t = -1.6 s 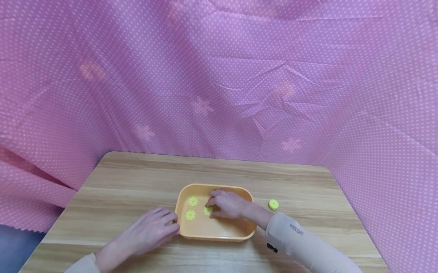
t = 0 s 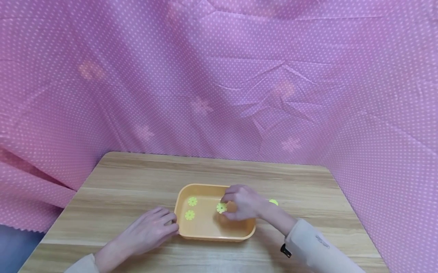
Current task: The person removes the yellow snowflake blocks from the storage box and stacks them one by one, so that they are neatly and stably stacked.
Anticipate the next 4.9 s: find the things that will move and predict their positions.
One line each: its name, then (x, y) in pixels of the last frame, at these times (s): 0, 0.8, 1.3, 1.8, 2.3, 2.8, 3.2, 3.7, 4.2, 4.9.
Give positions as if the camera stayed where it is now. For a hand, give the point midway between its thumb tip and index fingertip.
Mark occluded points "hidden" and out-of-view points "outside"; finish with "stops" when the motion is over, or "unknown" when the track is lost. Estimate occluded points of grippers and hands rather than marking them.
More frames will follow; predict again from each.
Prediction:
yellow snowflake block: (222, 208) (251, 200) (269, 199) (272, 200) (273, 201) stops
right hand: (220, 210) (248, 203) (267, 201) (270, 201) (270, 204) (271, 204) (264, 194) (243, 193) (213, 201) (190, 213)

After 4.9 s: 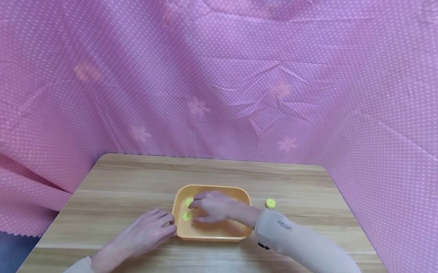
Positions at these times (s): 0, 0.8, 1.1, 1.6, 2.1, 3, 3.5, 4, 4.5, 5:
yellow snowflake block: (187, 216) (187, 216) (188, 217) (192, 219) (198, 218) (212, 208) (236, 197) (260, 195) (272, 200) (271, 201)
right hand: (189, 214) (184, 219) (185, 220) (190, 221) (195, 220) (208, 208) (233, 199) (257, 198) (270, 201) (269, 203)

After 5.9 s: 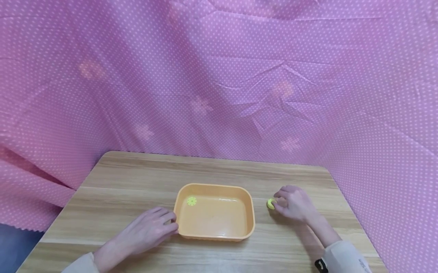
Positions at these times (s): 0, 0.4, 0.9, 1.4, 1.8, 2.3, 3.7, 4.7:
yellow snowflake block: (192, 201) (192, 201) (192, 201) (192, 201) (192, 201) (192, 201) (193, 210) (197, 217)
right hand: (270, 200) (260, 194) (238, 192) (218, 195) (202, 196) (191, 202) (190, 212) (194, 219)

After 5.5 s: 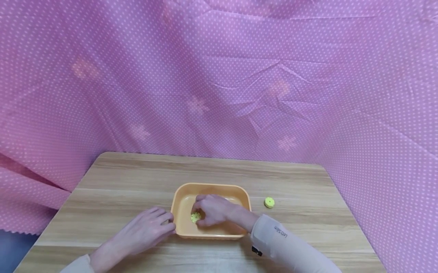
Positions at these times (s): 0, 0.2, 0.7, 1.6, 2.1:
yellow snowflake block: (196, 217) (195, 216) (197, 219) (212, 211) (234, 203)
right hand: (192, 219) (192, 219) (193, 221) (209, 212) (231, 203)

